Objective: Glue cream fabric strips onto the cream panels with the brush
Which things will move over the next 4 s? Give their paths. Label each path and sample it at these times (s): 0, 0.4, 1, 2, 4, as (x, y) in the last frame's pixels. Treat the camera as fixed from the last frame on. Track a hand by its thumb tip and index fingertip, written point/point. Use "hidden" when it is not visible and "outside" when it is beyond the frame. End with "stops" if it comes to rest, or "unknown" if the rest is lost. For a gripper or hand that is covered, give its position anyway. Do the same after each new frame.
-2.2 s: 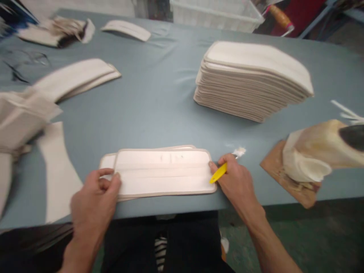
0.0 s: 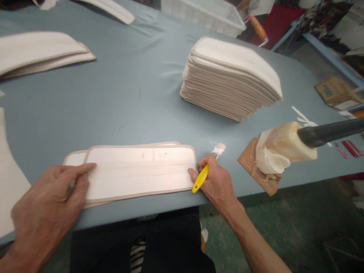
yellow-handled glue brush: (206, 170) (206, 170) (151, 208) (187, 198) (315, 123)
cream fabric strip: (142, 177) (144, 176) (134, 178) (139, 177) (225, 75)
cream panel with beige trim: (142, 171) (142, 171) (142, 171) (142, 171) (220, 70)
right hand: (193, 170)/(200, 167) (195, 168)/(200, 168) (131, 210)/(134, 206) (172, 196)/(176, 193) (313, 104)/(299, 113)

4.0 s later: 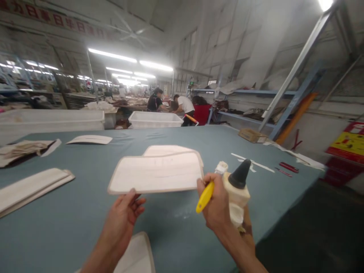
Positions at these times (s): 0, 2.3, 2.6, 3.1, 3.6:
yellow-handled glue brush: (210, 188) outside outside outside outside
cream panel with beige trim: (156, 173) (161, 157) stops
left hand: (135, 192)/(135, 193) outside outside outside outside
right hand: (201, 180)/(204, 183) outside outside outside outside

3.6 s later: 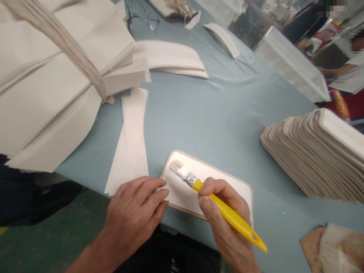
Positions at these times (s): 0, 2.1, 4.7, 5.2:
yellow-handled glue brush: (217, 205) (332, 235) (311, 242) (303, 246)
right hand: (198, 193)/(200, 200) (301, 206)/(288, 217) (302, 226)/(289, 231) (291, 231)/(285, 237)

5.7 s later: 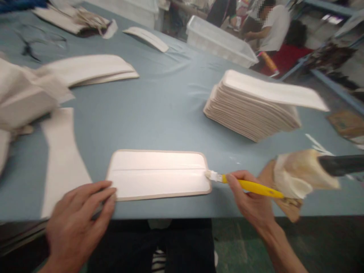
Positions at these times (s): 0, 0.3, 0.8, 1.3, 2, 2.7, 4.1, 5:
yellow-handled glue brush: (243, 184) (242, 189) (151, 178) (137, 173) (140, 172) (156, 206) (96, 196) (112, 194)
cream fabric strip: (67, 155) (67, 155) (67, 155) (67, 155) (67, 155) (67, 155) (60, 164) (69, 165)
left hand: (110, 195)/(112, 191) (107, 197)/(112, 194) (104, 199)/(108, 195) (106, 198)/(110, 196) (106, 199)/(108, 196) (87, 221)/(78, 205) (41, 208)/(63, 202) (82, 217)/(91, 234)
right hand: (226, 174)/(226, 182) (221, 179)/(225, 186) (132, 167)/(141, 181) (116, 164)/(127, 178) (118, 164)/(128, 180) (143, 224)/(132, 213) (75, 203)/(74, 206) (94, 198)/(98, 200)

